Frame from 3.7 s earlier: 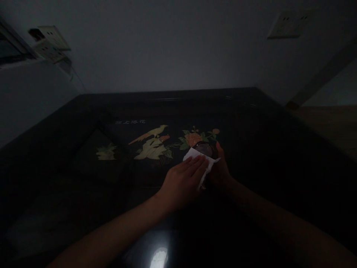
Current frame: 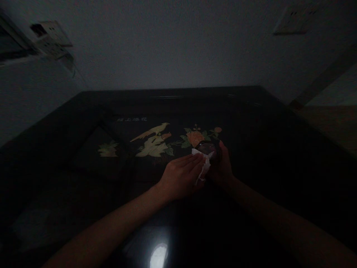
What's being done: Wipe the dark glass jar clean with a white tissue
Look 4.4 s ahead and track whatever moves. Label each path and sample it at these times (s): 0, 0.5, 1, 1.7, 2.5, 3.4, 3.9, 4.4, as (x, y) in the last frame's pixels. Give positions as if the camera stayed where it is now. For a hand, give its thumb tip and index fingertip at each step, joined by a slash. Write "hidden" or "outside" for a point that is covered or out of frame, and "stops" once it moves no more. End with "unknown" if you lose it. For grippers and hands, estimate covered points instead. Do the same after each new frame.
white tissue: (202, 162) (209, 161) (199, 153) (203, 153) (198, 152) stops
left hand: (201, 174)/(207, 164) (205, 179)/(217, 159) (199, 167)/(205, 151) (201, 170)/(211, 152) (195, 164)/(204, 147) (192, 166)/(205, 148) (191, 166)/(203, 153) (194, 165)/(206, 149)

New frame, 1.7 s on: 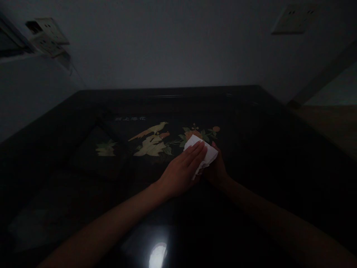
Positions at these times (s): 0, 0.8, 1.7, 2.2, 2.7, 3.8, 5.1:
white tissue: (201, 153) (196, 151) (197, 151) (195, 153) (197, 152) (197, 161) (194, 162)
left hand: (199, 169)/(209, 151) (193, 163)/(202, 147) (190, 165)/(203, 147) (189, 165)/(201, 152) (192, 165)/(203, 149) (191, 176)/(205, 164) (190, 171)/(202, 160)

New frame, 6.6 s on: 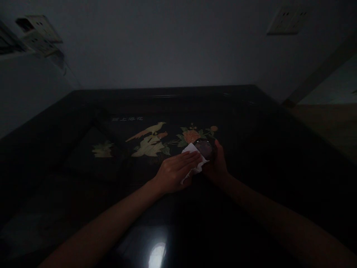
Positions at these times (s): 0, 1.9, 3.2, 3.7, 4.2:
white tissue: (194, 159) (199, 155) (203, 157) (201, 156) (195, 151)
left hand: (189, 173)/(204, 162) (197, 170)/(210, 152) (198, 180)/(214, 157) (195, 178)/(209, 157) (189, 165)/(202, 146)
right hand: (213, 139)/(202, 144) (206, 143)/(197, 145) (209, 143)/(198, 148) (214, 139)/(201, 142) (208, 140)/(195, 142)

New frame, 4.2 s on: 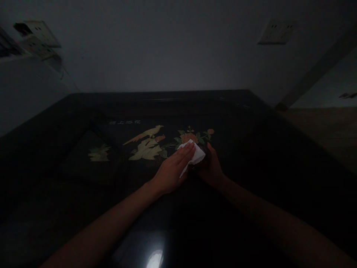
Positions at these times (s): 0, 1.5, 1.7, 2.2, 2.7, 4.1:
dark glass jar: (199, 156) hidden (217, 132) (216, 135) (215, 136) (218, 140)
white tissue: (192, 154) (182, 154) (184, 155) (188, 154) (188, 152) (210, 165)
left hand: (186, 168)/(198, 149) (174, 152)/(175, 137) (177, 156)/(174, 137) (181, 158)/(184, 144) (180, 157)/(183, 143) (199, 172)/(204, 155)

